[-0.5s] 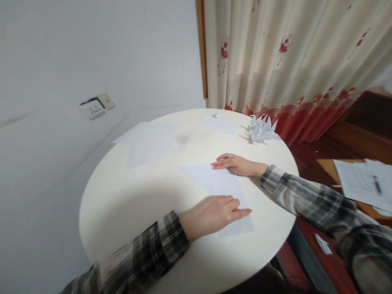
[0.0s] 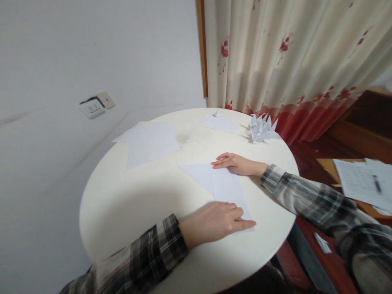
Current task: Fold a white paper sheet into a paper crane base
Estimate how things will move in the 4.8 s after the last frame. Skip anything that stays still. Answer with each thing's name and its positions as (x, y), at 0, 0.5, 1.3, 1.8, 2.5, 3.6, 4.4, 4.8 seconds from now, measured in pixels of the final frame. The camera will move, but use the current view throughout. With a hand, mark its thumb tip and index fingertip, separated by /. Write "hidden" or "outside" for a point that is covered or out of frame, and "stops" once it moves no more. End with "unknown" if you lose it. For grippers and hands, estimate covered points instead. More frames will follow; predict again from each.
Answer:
partly folded white paper sheet: (225, 192) (225, 192) (225, 182) (228, 203) (223, 208) (223, 207) (226, 209) (226, 209)
left hand: (240, 224)/(254, 223) (243, 226)/(255, 227) (240, 217)/(244, 202) (218, 195)/(215, 177) (213, 204)/(212, 185) (214, 200)/(212, 183) (220, 191)/(217, 187) (221, 191)/(222, 182)
right hand: (228, 166)/(212, 170) (228, 166)/(213, 170) (227, 167)/(213, 169) (226, 174)/(210, 175) (224, 193)/(212, 181) (224, 193)/(213, 180) (237, 191)/(226, 180) (238, 186)/(228, 179)

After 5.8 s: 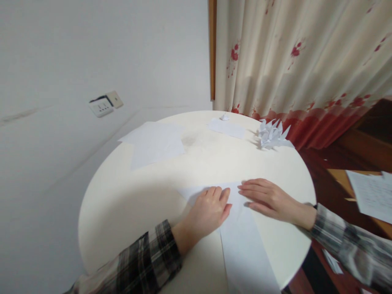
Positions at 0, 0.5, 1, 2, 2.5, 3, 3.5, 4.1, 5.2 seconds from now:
partly folded white paper sheet: (236, 229) (241, 231) (242, 231) (256, 225) (256, 225) (258, 226) stops
left hand: (229, 205)/(229, 192) (208, 190)/(213, 179) (207, 192)/(213, 180) (213, 195)/(218, 189) (226, 205)/(248, 203) (234, 206)/(248, 200) (225, 207)/(247, 196) (230, 205)/(248, 200) (234, 202)/(245, 193)
right hand: (251, 207)/(239, 194) (236, 187)/(229, 178) (239, 189)/(231, 181) (254, 179)/(262, 182) (251, 174)/(257, 178) stops

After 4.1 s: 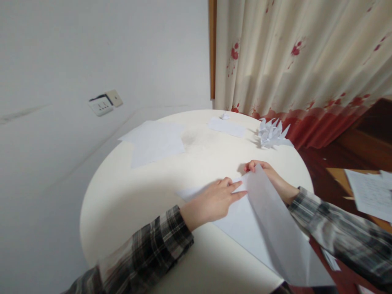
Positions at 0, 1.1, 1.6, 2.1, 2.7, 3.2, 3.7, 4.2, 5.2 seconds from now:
partly folded white paper sheet: (257, 220) (257, 219) (257, 219) (257, 220) (252, 203) (252, 199) (251, 193) (253, 196) (252, 198)
left hand: (230, 199)/(247, 195) (234, 197)/(244, 188) (235, 198)/(244, 188) (246, 208)/(247, 206) (233, 196)/(244, 192) (232, 198)/(246, 193) (233, 202)/(254, 199) (244, 214)/(250, 197) (245, 207)/(246, 188)
right hand: (249, 171)/(255, 174) (249, 170)/(255, 172) (250, 169)/(254, 172) (249, 168)/(256, 172) (255, 159)/(252, 158) (251, 167)/(253, 158) (250, 166)/(253, 158) (250, 164)/(252, 156) (256, 156)/(254, 160)

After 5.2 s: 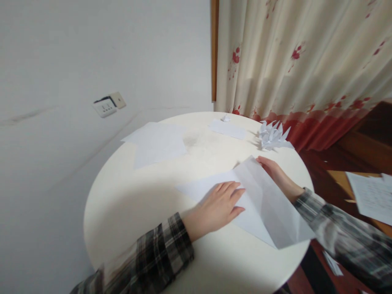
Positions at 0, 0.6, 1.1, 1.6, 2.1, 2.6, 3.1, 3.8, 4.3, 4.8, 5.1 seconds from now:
partly folded white paper sheet: (252, 203) (254, 219) (248, 224) (234, 226) (237, 229) (240, 234) (227, 199) (232, 191) stops
left hand: (245, 211)/(247, 192) (241, 210)/(242, 190) (238, 209)/(239, 190) (219, 191)/(228, 188) (224, 199)/(218, 184) (227, 203)/(220, 191) (213, 173)/(213, 175) (215, 179)/(220, 178) stops
right hand: (257, 160)/(255, 164) (250, 174)/(248, 177) (246, 188)/(242, 187) (243, 211)/(232, 201) (243, 207)/(230, 202) (229, 190)/(230, 170) (227, 165)/(228, 151) (244, 168)/(243, 166) (246, 166)/(243, 164) stops

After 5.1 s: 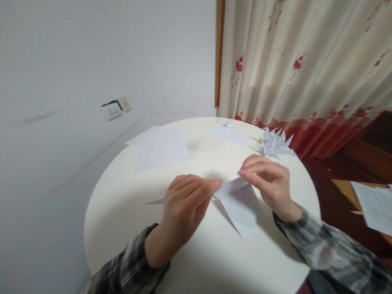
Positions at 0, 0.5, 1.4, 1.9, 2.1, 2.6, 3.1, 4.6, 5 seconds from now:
partly folded white paper sheet: (232, 200) (232, 199) (234, 198) (232, 199) (232, 199) (233, 206) (233, 214) (233, 220) (232, 217)
left hand: (215, 188)/(220, 188) (215, 187)/(220, 189) (215, 184)/(217, 186) (212, 184)/(214, 187) (211, 184)/(215, 187) (210, 184)/(213, 187) (212, 186)/(214, 187) (225, 190)/(226, 176) (229, 195)/(228, 185)
right hand: (243, 175)/(240, 175) (243, 173)/(242, 174) (246, 166)/(245, 168) (245, 164)/(244, 164) (245, 164)/(244, 164) (239, 168)/(238, 164) (228, 180)/(234, 182) (231, 183)/(236, 182) (232, 182)/(233, 176)

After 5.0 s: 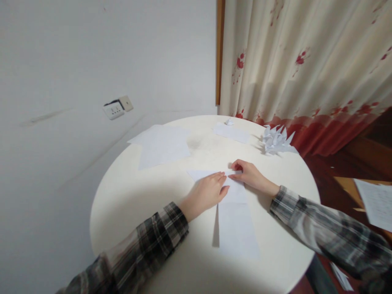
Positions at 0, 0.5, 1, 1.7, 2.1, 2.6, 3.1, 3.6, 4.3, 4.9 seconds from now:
left hand: (228, 187)/(227, 178) (228, 188)/(224, 184) (230, 188)/(236, 180) (231, 190)/(240, 186) (236, 194)/(242, 195) (237, 195)/(239, 196) (219, 191)/(220, 174) (221, 186)/(223, 185) (230, 186)/(239, 182) (239, 200)/(245, 198)
right hand: (230, 176)/(231, 169) (236, 173)/(239, 163) (236, 169)/(240, 163) (236, 172)/(238, 164) (236, 171)/(238, 164) (233, 179)/(226, 176) (233, 184)/(222, 178) (230, 177)/(221, 175) (230, 170)/(224, 167) (229, 170)/(224, 167)

